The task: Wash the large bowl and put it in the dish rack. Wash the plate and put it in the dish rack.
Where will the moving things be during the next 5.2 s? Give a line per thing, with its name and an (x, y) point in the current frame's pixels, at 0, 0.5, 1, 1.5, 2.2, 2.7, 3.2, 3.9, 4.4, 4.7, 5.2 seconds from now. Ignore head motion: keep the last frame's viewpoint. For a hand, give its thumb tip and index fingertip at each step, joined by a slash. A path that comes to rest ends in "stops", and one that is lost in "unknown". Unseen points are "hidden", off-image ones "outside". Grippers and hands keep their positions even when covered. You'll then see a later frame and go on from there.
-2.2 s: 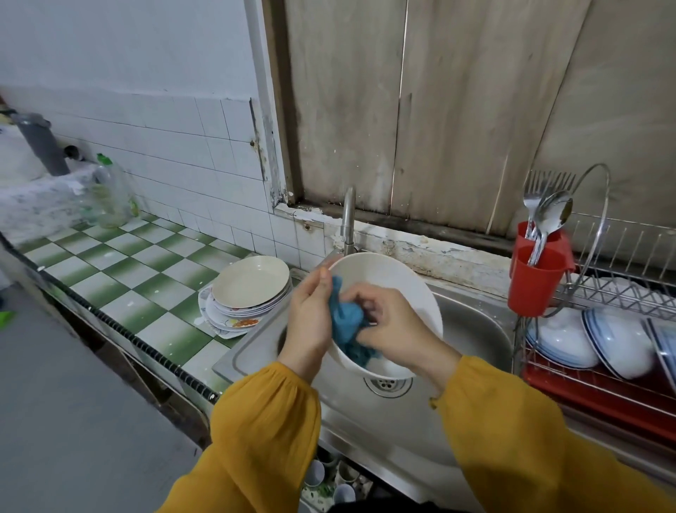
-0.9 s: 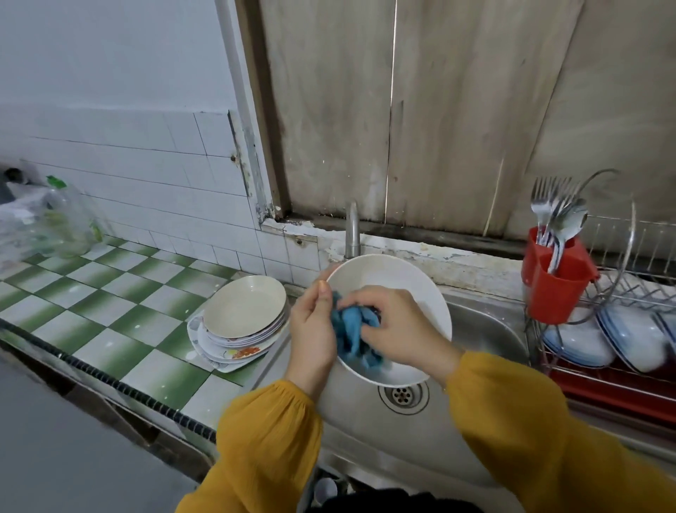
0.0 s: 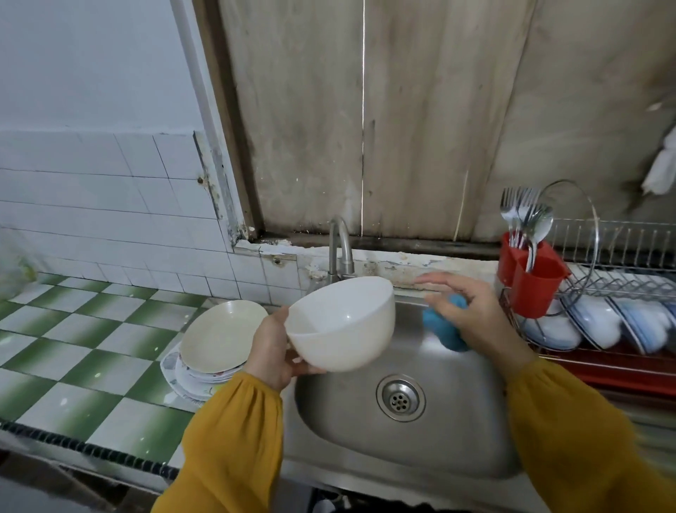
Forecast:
large white bowl: (341, 324) (374, 309) (460, 257) outside outside outside outside outside hidden hidden hidden
blue cloth: (445, 323) (440, 351) (490, 352) outside outside outside outside outside (440, 320) (317, 331) (266, 344)
left hand: (299, 312)/(310, 314) (316, 279)/(357, 316) (432, 313)/(413, 237) outside outside outside outside outside (446, 319)/(436, 291) (332, 337)/(315, 301) (224, 347)/(226, 338)
right hand: (423, 295)/(411, 282) (408, 345)/(434, 273) (461, 334)/(545, 259) outside unknown

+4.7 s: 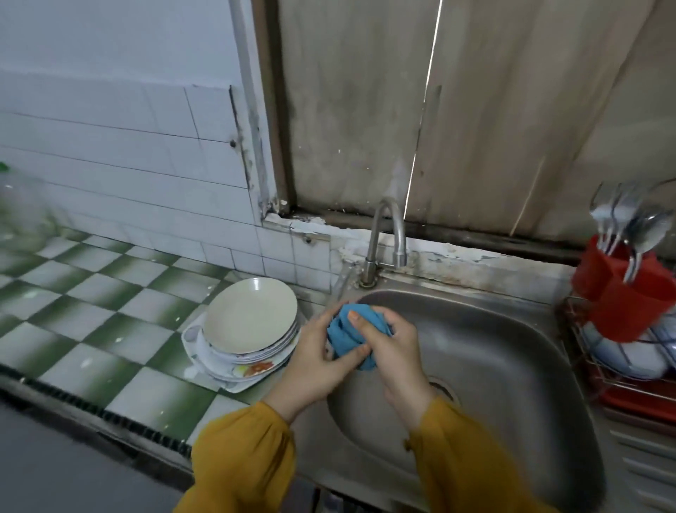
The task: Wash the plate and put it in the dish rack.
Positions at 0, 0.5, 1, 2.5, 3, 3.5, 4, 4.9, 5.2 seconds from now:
blue cloth: (356, 333) (290, 335) (285, 331) (273, 323) (265, 268) (293, 251) (326, 245) (398, 227) (399, 261)
cream plate: (250, 315) (250, 315) (252, 324) (224, 317) (230, 277) (279, 298) (329, 299) (392, 297) (361, 279)
left hand: (375, 343)/(357, 299) (243, 331)/(245, 321) (224, 333)/(198, 320) (182, 284)/(186, 273) (205, 267)/(198, 245) (202, 272)/(211, 252) (256, 265)/(267, 242) (342, 245)/(354, 228) (311, 228)/(332, 212)
right hand: (350, 316)/(353, 312) (278, 304)/(277, 299) (283, 310)/(290, 309) (272, 310)/(273, 316) (269, 256)/(261, 263) (290, 249)/(290, 228) (321, 236)/(340, 194) (386, 222)/(427, 170) (398, 262)/(417, 207)

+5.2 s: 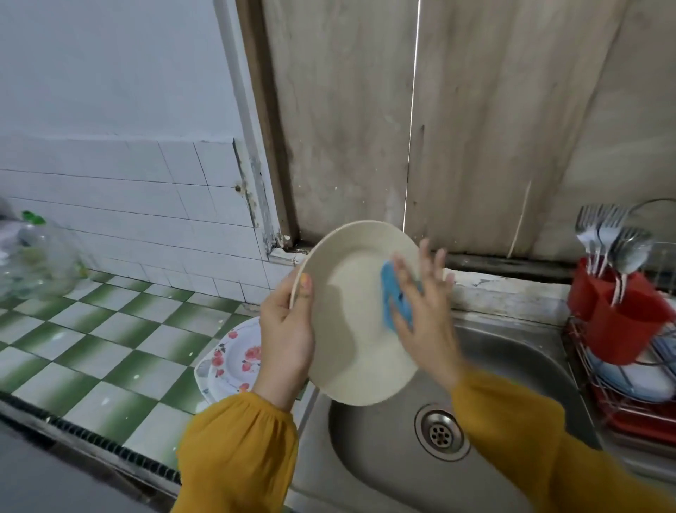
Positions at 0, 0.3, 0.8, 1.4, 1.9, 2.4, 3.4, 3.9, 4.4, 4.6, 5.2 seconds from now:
blue cloth: (394, 295) (347, 341) (398, 254) (357, 271) (333, 287) (440, 276) (389, 267) (393, 236) (339, 229) (385, 210) (462, 253)
cream plate: (361, 312) (378, 303) (398, 323) (389, 307) (374, 295) (357, 292) (350, 319) (347, 291) (372, 306) (373, 301) (348, 261)
left hand: (306, 272)/(322, 258) (313, 264)/(331, 250) (346, 272)/(355, 247) (335, 266)/(350, 242) (310, 262)/(324, 243) (261, 282)/(307, 281) (281, 281)/(285, 252) (292, 258)/(292, 220) (328, 264)/(326, 224) (327, 265)/(319, 222) (265, 230)/(270, 198)
right hand: (395, 296)/(406, 245) (345, 345)/(334, 290) (400, 241)/(441, 198) (342, 276)/(377, 225) (319, 301)/(348, 244) (449, 267)/(439, 268) (379, 254)/(379, 225) (379, 222)/(387, 192) (326, 222)/(332, 210) (383, 191)/(385, 207) (451, 238)/(457, 225)

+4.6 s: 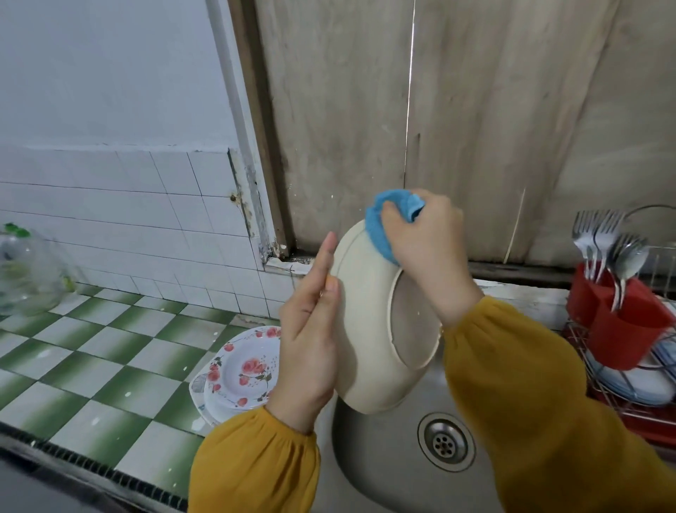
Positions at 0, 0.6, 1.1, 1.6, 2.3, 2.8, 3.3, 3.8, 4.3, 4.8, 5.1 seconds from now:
blue cloth: (389, 220) (466, 262) (428, 214) (399, 313) (455, 265) (316, 348) (335, 345) (401, 346) (418, 358) (508, 396) (551, 498)
cream plate: (382, 314) (356, 273) (382, 303) (336, 258) (341, 300) (345, 316) (373, 310) (447, 309) (465, 337) (391, 348) (461, 369)
left hand: (335, 278)/(326, 234) (270, 244)/(274, 211) (342, 269)/(349, 224) (256, 254)/(249, 222) (276, 278)/(299, 278) (267, 264)/(278, 238) (293, 268)/(303, 231) (375, 274)/(373, 237) (388, 304)/(382, 260) (281, 333)/(278, 295) (344, 351)/(345, 316)
right hand: (387, 201)/(388, 217) (455, 247)/(460, 234) (420, 197)/(415, 199) (395, 297)/(398, 273) (430, 250)/(431, 255) (307, 356)/(288, 308) (317, 343)/(302, 283) (377, 345)/(380, 270) (393, 358)/(386, 292) (507, 342)/(516, 303) (519, 410)/(554, 328)

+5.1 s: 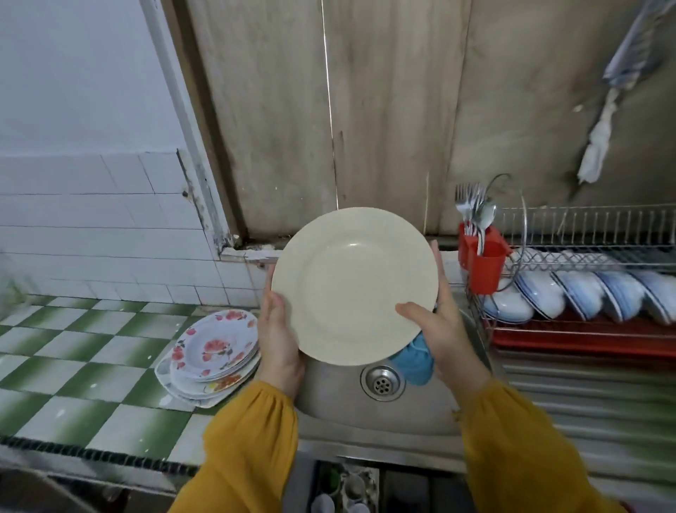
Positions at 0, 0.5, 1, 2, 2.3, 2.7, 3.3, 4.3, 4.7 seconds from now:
blue cloth: (413, 360) (555, 366) outside (640, 251) (610, 260) (567, 228) (576, 239) (285, 345) (251, 362)
cream plate: (355, 286) (501, 297) (671, 270) (565, 187) (547, 190) (552, 189) (560, 196) hidden hidden
left hand: (276, 283)/(277, 261) (421, 289)/(407, 262) (530, 218)/(523, 189) (535, 197)/(528, 173) (535, 197)/(528, 173) (533, 197)/(526, 173) (522, 215)/(512, 188) (249, 350)/(250, 335) (214, 362)/(218, 345)
right hand: (395, 309)/(414, 252) (540, 330)/(580, 244) outside (564, 213)/(600, 148) (539, 230)/(565, 170) (537, 227)/(559, 173) (544, 240)/(578, 188) (276, 340)/(263, 328) (237, 348)/(227, 343)

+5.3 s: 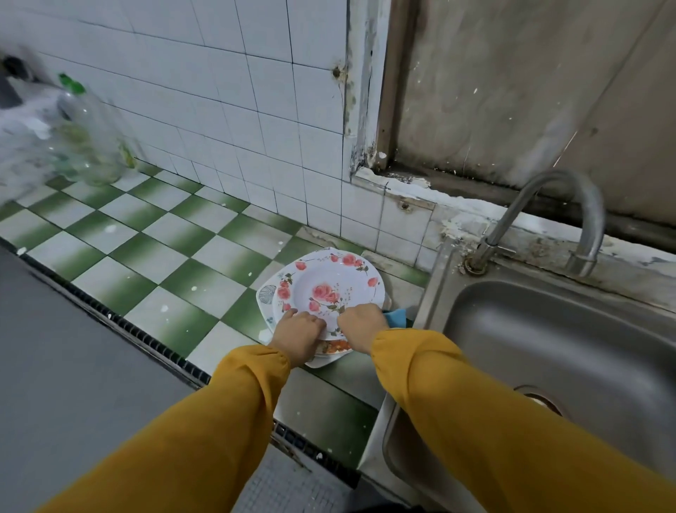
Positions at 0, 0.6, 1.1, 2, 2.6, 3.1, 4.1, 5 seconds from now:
blue cloth: (395, 318) (373, 356) (398, 321) (436, 204) (551, 341) outside (620, 276) (551, 299)
white plate with red roses: (328, 292) (328, 291) (344, 282) (410, 252) (452, 237) (503, 250) (457, 246) (506, 306)
left hand: (321, 340)/(323, 322) (317, 337)/(336, 309) (323, 284)/(321, 260) (390, 221)/(392, 173) (371, 229)/(389, 189) (551, 193)/(611, 132) (423, 211)/(434, 165) (481, 278)/(513, 239)
right hand: (354, 323)/(350, 324) (353, 331)/(344, 321) (394, 275)/(413, 252) (417, 206)/(430, 156) (502, 363)/(532, 353) outside (592, 272)/(632, 211) (514, 325)/(527, 260)

